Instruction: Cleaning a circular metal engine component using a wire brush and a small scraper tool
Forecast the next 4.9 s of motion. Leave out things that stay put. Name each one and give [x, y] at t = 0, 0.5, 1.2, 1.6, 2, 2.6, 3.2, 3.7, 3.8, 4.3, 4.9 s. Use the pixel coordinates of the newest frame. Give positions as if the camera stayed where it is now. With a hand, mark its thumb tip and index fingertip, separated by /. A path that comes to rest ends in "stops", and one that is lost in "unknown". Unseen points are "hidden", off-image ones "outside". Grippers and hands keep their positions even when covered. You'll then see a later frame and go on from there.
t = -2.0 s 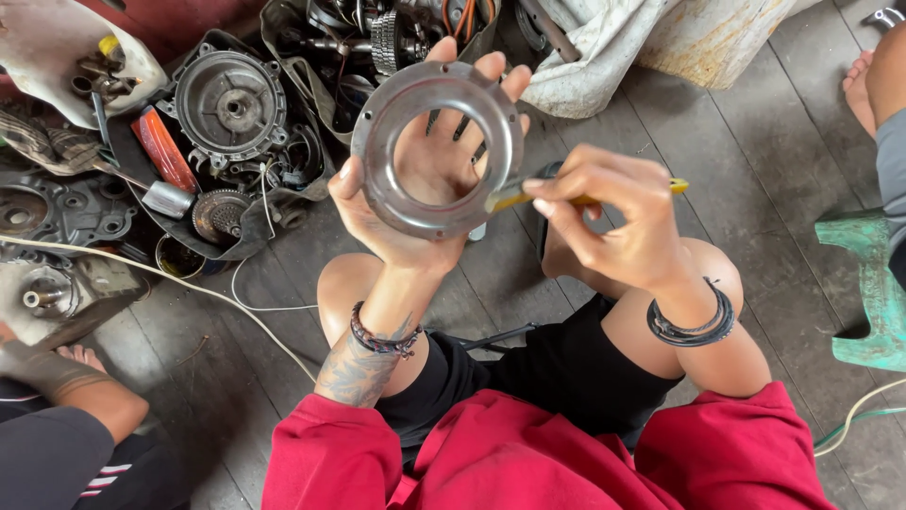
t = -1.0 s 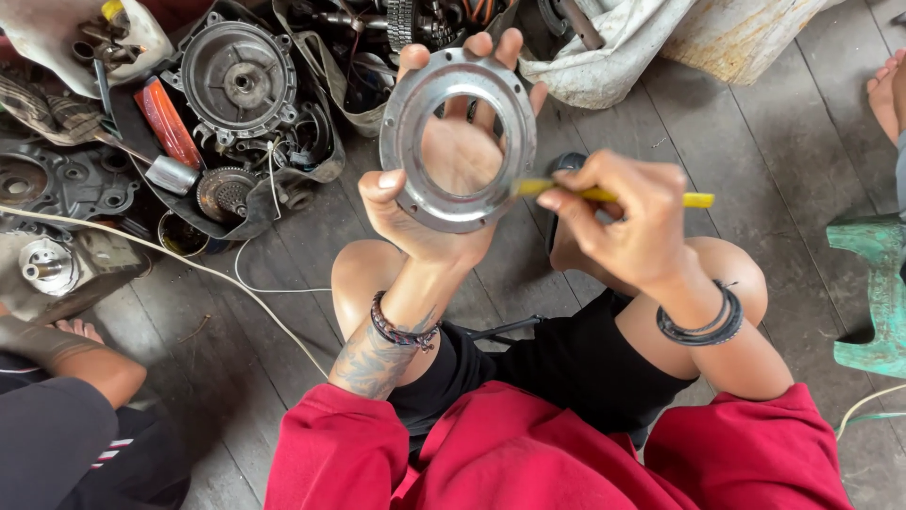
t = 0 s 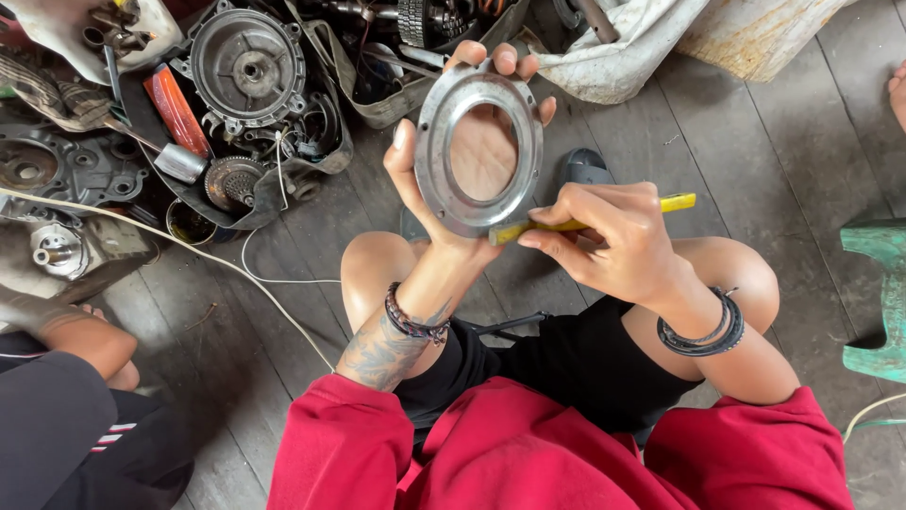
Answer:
circular metal ring plate: [478, 149] [490, 160] [534, 167] [565, 187] [559, 189] [554, 195] [549, 213] stops
yellow-handled wire brush: [589, 218] [578, 227] [580, 226] [619, 200] [604, 219] [637, 189] [676, 175] [676, 175] [676, 175] [679, 176] [700, 165]
left hand: [406, 128]/[477, 51] [444, 150]/[494, 72] [516, 119]/[580, 65] [573, 137]/[635, 97] [568, 144]/[634, 97] [584, 142]/[639, 117] [598, 158]/[632, 127] [598, 164]/[632, 137] [598, 163]/[634, 134] [598, 164]/[634, 134] [597, 165]/[642, 125]
right hand: [527, 231]/[553, 226] [518, 244]/[546, 239] [522, 238]/[550, 235] [554, 208]/[583, 204] [550, 220]/[580, 221] [562, 215]/[596, 197] [565, 217]/[605, 203] [559, 228]/[599, 214] [561, 230]/[602, 214] [564, 231]/[607, 214] [572, 222]/[621, 202]

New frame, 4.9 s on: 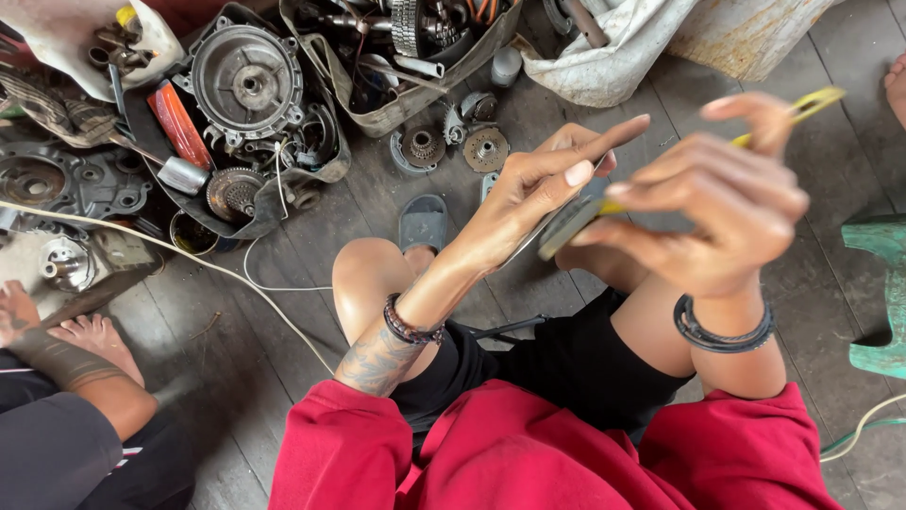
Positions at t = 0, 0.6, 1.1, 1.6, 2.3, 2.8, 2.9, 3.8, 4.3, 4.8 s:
circular metal ring plate: [545, 221] [541, 223] [561, 208] [544, 202] [536, 207] [535, 207] [538, 211] [529, 208] stops
yellow-handled wire brush: [688, 170] [679, 179] [684, 171] [608, 209] [590, 227] [592, 238] [603, 225] [582, 247] [596, 216] [575, 243]
left hand: [588, 172]/[631, 132] [585, 175]/[631, 134] [544, 136]/[620, 114] [538, 149]/[621, 94] [539, 160]/[609, 94] [533, 169]/[597, 91] [540, 172]/[599, 95] [512, 163]/[595, 88] [512, 183]/[595, 84] [504, 190]/[583, 83]
right hand: [565, 228]/[612, 208] [557, 238]/[604, 215] [638, 169]/[672, 145] [553, 204]/[583, 200] [551, 222]/[578, 228] [549, 232]/[578, 238] [562, 220]/[593, 223] [533, 245]/[556, 247] [549, 218]/[575, 223] [537, 239]/[564, 241]

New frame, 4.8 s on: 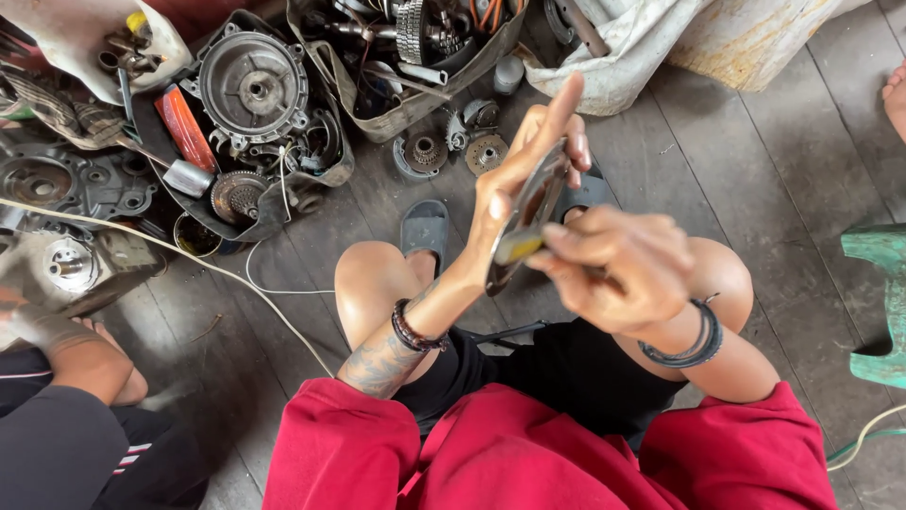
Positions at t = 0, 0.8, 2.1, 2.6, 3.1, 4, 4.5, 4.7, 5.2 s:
circular metal ring plate: [528, 215] [528, 208] [638, 156] [635, 165] [629, 173] [589, 189] [599, 194] [604, 196] [661, 134]
yellow-handled wire brush: [573, 244] [577, 245] [752, 169] [747, 170] [739, 170] [693, 184] [707, 178] [715, 178] [765, 183]
left hand: [503, 191]/[581, 87] [511, 174]/[580, 82] [557, 167]/[554, 176] [528, 156]/[517, 202] [550, 181]/[533, 209] [499, 147]/[501, 193] [512, 158]/[497, 203] [519, 161]/[497, 204] [603, 201]/[603, 191]
right hand: [536, 239]/[562, 242] [536, 245]/[559, 246] [703, 133]/[699, 150] [701, 134]/[696, 161] [688, 134]/[686, 160] [646, 149]/[679, 196] [652, 150]/[651, 167] [661, 150]/[656, 168] [750, 123]/[734, 131]

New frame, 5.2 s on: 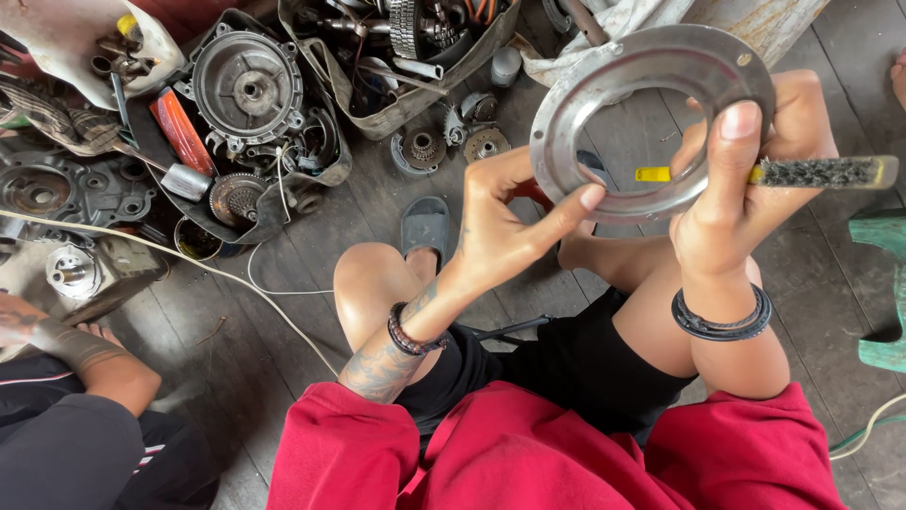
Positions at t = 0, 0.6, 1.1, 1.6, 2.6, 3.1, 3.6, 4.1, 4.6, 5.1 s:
circular metal ring plate: [651, 125] [632, 140] [637, 138] [720, 104] [640, 125] [679, 119] [679, 125] [674, 130] [672, 120] [672, 117]
yellow-handled wire brush: [762, 173] [726, 210] [730, 210] [804, 181] [762, 158] [783, 154] [787, 158] [784, 161] [775, 168] [776, 169]
left hand: [593, 196]/[594, 186] [596, 215]/[600, 204] [587, 216]/[597, 197] [582, 201]/[587, 191] [525, 147]/[530, 148] [563, 178]/[567, 191] [566, 186]/[560, 218] [564, 192]/[573, 218] [548, 157]/[569, 252] [544, 155]/[576, 246]
right hand: [744, 110]/[729, 118] [719, 142]/[712, 141] [729, 142]/[719, 142] [828, 117]/[761, 143] [717, 124]/[720, 129] [767, 86]/[758, 105] [767, 89]/[761, 110] [766, 93]/[757, 107] [773, 100]/[757, 96] [771, 102]/[754, 97]

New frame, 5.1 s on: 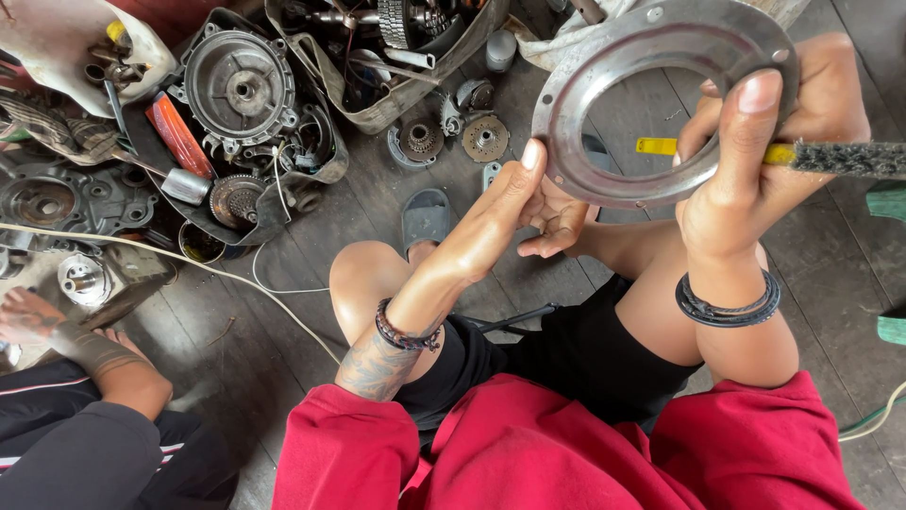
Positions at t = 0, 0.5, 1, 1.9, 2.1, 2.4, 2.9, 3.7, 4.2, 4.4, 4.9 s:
circular metal ring plate: [662, 102] [654, 109] [577, 166] [545, 174] [548, 180] [555, 187] [563, 188] [568, 198] [574, 207] stops
yellow-handled wire brush: [776, 153] [772, 167] [699, 169] [628, 169] [656, 148] [668, 148] [678, 147] [650, 182] [620, 205] [623, 191] [617, 188]
left hand: [530, 147]/[569, 240] [514, 139]/[585, 201] [463, 170]/[583, 87] [489, 220]/[576, 74] [495, 230]/[594, 85] [505, 234]/[615, 105] [514, 244]/[625, 115] [543, 290]/[608, 115] [556, 296]/[617, 122] [561, 299]/[618, 120] [564, 303]/[609, 122]
right hand: [767, 82]/[751, 76] [764, 106]/[744, 92] [649, 121]/[643, 136] [605, 149]/[626, 126] [596, 147]/[616, 148] [578, 177]/[608, 164] [576, 178]/[598, 178] [592, 177]/[621, 159] [597, 194]/[630, 161] [603, 190]/[648, 153] [596, 187]/[642, 150]

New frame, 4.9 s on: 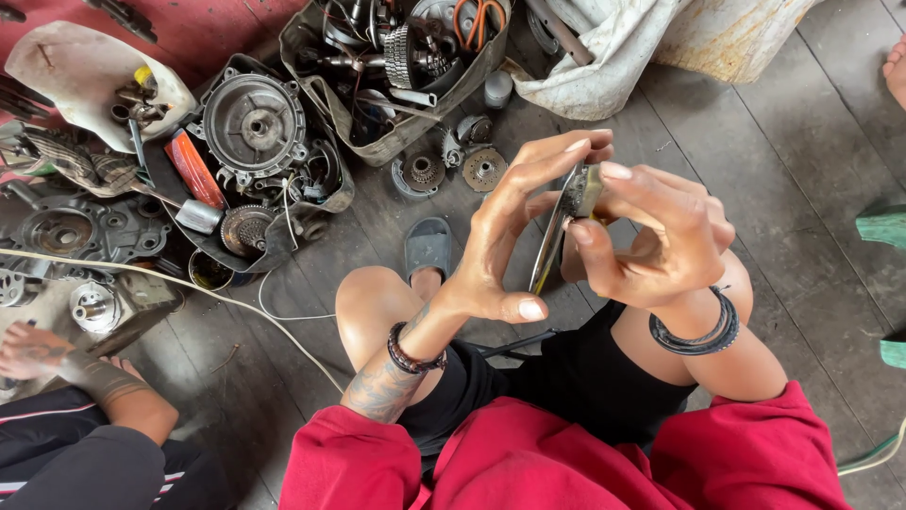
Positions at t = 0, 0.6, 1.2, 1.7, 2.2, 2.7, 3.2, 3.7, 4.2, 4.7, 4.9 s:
circular metal ring plate: [556, 227] [535, 222] [512, 200] [511, 216] [510, 223] [505, 218] [504, 194] [496, 199] [473, 190] [440, 182] [437, 177]
yellow-handled wire brush: [597, 210] [588, 222] [579, 219] [577, 227] [551, 255] [535, 270] [548, 254] [538, 273] [519, 283] [515, 228] [521, 224]
left hand: [550, 315]/[586, 151] [503, 273]/[577, 139] [494, 275]/[540, 122] [510, 291]/[542, 137] [495, 300]/[547, 142] [474, 277]/[536, 134] [473, 229]/[529, 104] [500, 259]/[509, 121] [477, 246]/[491, 113] [397, 217]/[438, 89] [388, 201]/[436, 82]
right hand: [579, 209]/[617, 176] [566, 218]/[574, 184] [544, 201]/[539, 178] [553, 210]/[547, 189] [540, 239]/[529, 235] [522, 257]/[502, 255] [541, 238]/[553, 176] [523, 251]/[544, 232] [507, 270]/[523, 227] [505, 240]/[524, 230] [504, 241]/[521, 218]

